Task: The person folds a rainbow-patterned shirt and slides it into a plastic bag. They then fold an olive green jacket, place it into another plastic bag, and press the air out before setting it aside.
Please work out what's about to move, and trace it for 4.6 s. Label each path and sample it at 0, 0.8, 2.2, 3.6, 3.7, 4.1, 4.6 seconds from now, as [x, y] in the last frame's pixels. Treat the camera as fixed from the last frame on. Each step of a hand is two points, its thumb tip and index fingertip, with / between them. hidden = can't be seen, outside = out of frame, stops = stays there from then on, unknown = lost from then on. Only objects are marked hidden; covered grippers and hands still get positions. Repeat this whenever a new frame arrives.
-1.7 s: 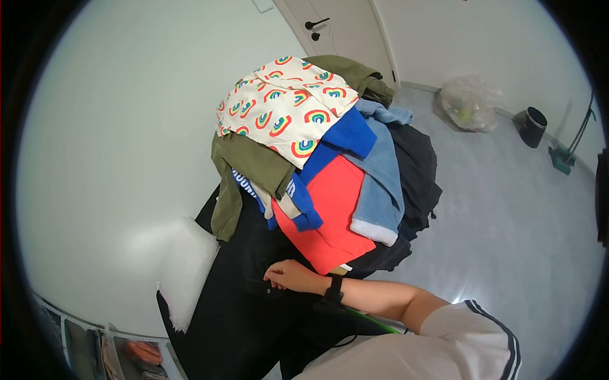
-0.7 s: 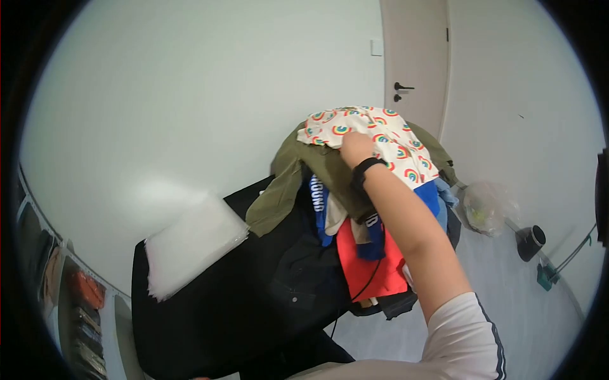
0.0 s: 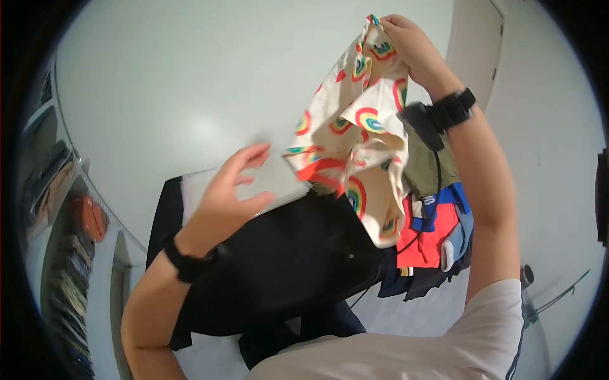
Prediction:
rainbow-patterned shirt: [357, 133] [249, 192] [253, 288] [221, 244] [253, 241] [291, 267] [272, 266]
left hand: [267, 195]/[266, 149] [156, 135]/[167, 131] [180, 307]/[181, 298] [176, 115]/[172, 116] [217, 129]/[214, 132] [307, 186]/[303, 172] [162, 246]/[160, 243]
right hand: [381, 22]/[376, 25] [348, 149]/[343, 144] [232, 240]/[216, 237] [301, 258]/[292, 256] [331, 249]/[323, 249] [372, 271]/[372, 275] [344, 228]/[348, 223]

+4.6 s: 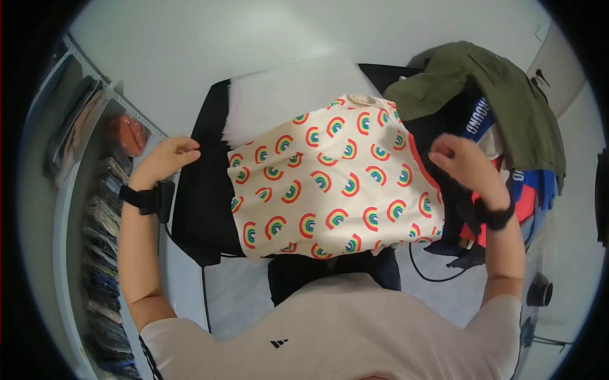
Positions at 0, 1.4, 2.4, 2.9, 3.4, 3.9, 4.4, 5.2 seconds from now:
rainbow-patterned shirt: [333, 180] [333, 180] [335, 195] [326, 168] [328, 166] stops
left hand: [197, 150]/[197, 146] [212, 232]/[215, 227] [249, 263]/[249, 253] [216, 214]/[227, 200] [242, 238]/[248, 222] [231, 237]/[240, 227] [211, 140]/[216, 129] [232, 141]/[234, 132]
right hand: [434, 158]/[438, 153] [456, 203]/[453, 200] [450, 228]/[440, 230] [440, 158]/[432, 160] [429, 183]/[430, 179] [430, 194]/[433, 190] [408, 123]/[404, 111] [411, 113]/[414, 106]

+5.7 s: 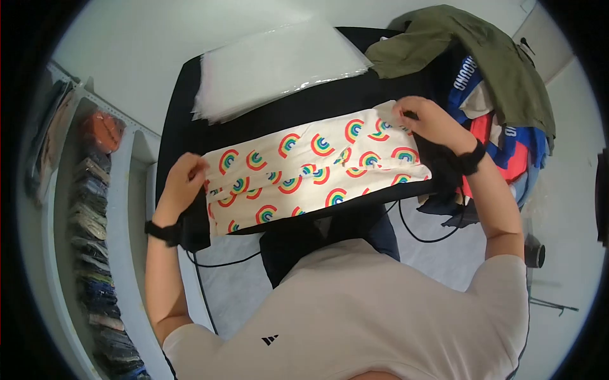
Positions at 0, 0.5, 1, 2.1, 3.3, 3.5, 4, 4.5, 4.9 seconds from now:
rainbow-patterned shirt: [312, 168] [308, 169] [306, 168] [304, 168] [350, 152] [362, 148] [358, 155] [351, 153] [320, 161]
left hand: [206, 179]/[210, 170] [211, 159]/[203, 158] [219, 180]/[222, 179] [208, 187]/[218, 182] [331, 212]/[342, 178] [339, 200]/[354, 170] [306, 171]/[299, 155] [321, 160]/[320, 135] [285, 220]/[288, 174]
right hand: [404, 124]/[398, 114] [391, 117]/[391, 107] [308, 200]/[305, 167] [308, 201]/[306, 169] [384, 135]/[380, 125] [399, 123]/[398, 111] [405, 149]/[421, 135] [400, 148]/[403, 130] [358, 182]/[358, 152]

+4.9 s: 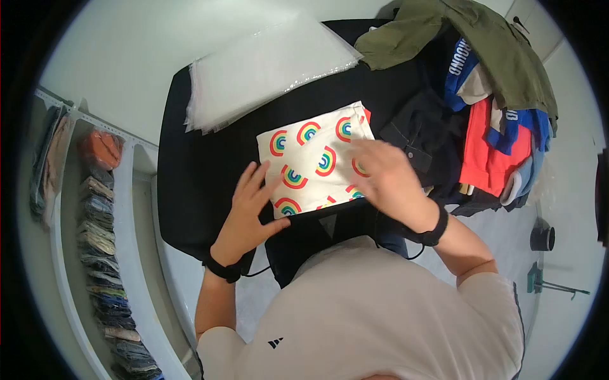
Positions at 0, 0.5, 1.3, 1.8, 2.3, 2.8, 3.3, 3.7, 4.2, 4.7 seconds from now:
rainbow-patterned shirt: [317, 160] [318, 156] [308, 139] [329, 117] [454, 134] [486, 147] [466, 150] [426, 153] [371, 187] [371, 166]
clear plastic bag: hidden hidden hidden [252, 70] [261, 68] [295, 99] [316, 113] [312, 115] [322, 115] [325, 129]
left hand: [283, 223]/[282, 177] [281, 205]/[289, 184] [275, 142]/[269, 146] [202, 113]/[202, 104] [209, 108]/[207, 111] [293, 143]/[295, 121] [319, 197]/[325, 173] [313, 191]/[313, 169] [292, 167]/[305, 134] [351, 177]/[360, 140]
right hand: [355, 180]/[351, 149] [331, 214]/[316, 178] [322, 138]/[317, 122] [354, 131]/[352, 118] [455, 156]/[452, 146] [489, 165]/[484, 151] [473, 164]/[469, 152] [431, 169]/[429, 156] [386, 208]/[389, 196] [379, 166]/[385, 162]

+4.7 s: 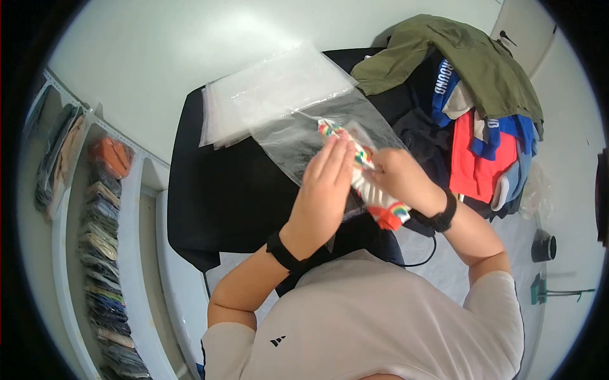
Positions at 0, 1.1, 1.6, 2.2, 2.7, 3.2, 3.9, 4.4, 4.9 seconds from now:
rainbow-patterned shirt: [364, 174] [366, 146] [343, 140] [336, 148] [335, 133] [326, 132] [329, 143] [333, 142] [335, 159]
clear plastic bag: [324, 138] [371, 165] [357, 167] [353, 174] [350, 174] [345, 174] [343, 187] [342, 185] [339, 191]
left hand: [345, 178]/[351, 145] [342, 226]/[360, 201] [320, 237]/[333, 218] [323, 243]/[335, 231] [318, 250]/[330, 240] [315, 254]/[331, 246] [296, 191]/[293, 171] [274, 224]/[295, 203] [281, 219]/[285, 210]
right hand: [371, 173]/[376, 170] [350, 191]/[339, 163] [323, 150]/[328, 132] [344, 150]/[341, 154] [327, 154]/[319, 150] [323, 145]/[314, 140] [389, 160]/[377, 142] [430, 180]/[398, 162] [409, 193]/[403, 187]

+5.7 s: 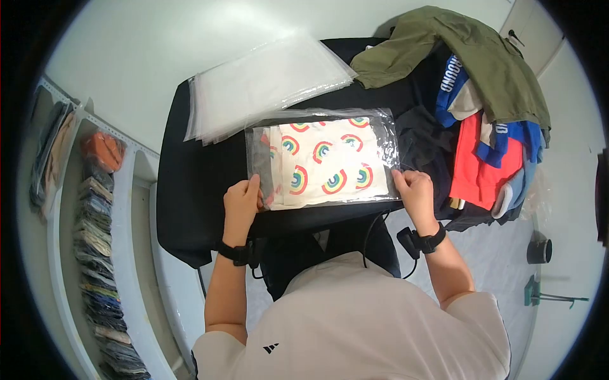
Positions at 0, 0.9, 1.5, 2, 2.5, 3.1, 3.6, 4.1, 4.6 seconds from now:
rainbow-patterned shirt: [321, 161] [319, 161] [321, 160] [321, 161] [322, 159] [323, 160] [323, 160] [320, 158] [247, 192]
clear plastic bag: [322, 160] [319, 162] [320, 162] [319, 162] [321, 160] [323, 160] [323, 160] [321, 160] [249, 191]
left hand: [256, 176]/[258, 196] [307, 182]/[305, 150] [308, 190]/[311, 155] [300, 169]/[306, 136] [300, 177]/[309, 144] [295, 162]/[307, 135] [278, 204]/[285, 183] [277, 158]/[273, 166] [203, 218]/[203, 221]
right hand: [395, 173]/[401, 184] [334, 185]/[336, 158] [344, 184]/[339, 157] [348, 173]/[340, 141] [349, 170]/[340, 141] [353, 165]/[341, 135] [356, 213]/[346, 183] [358, 214]/[347, 182] [318, 103]/[314, 111]

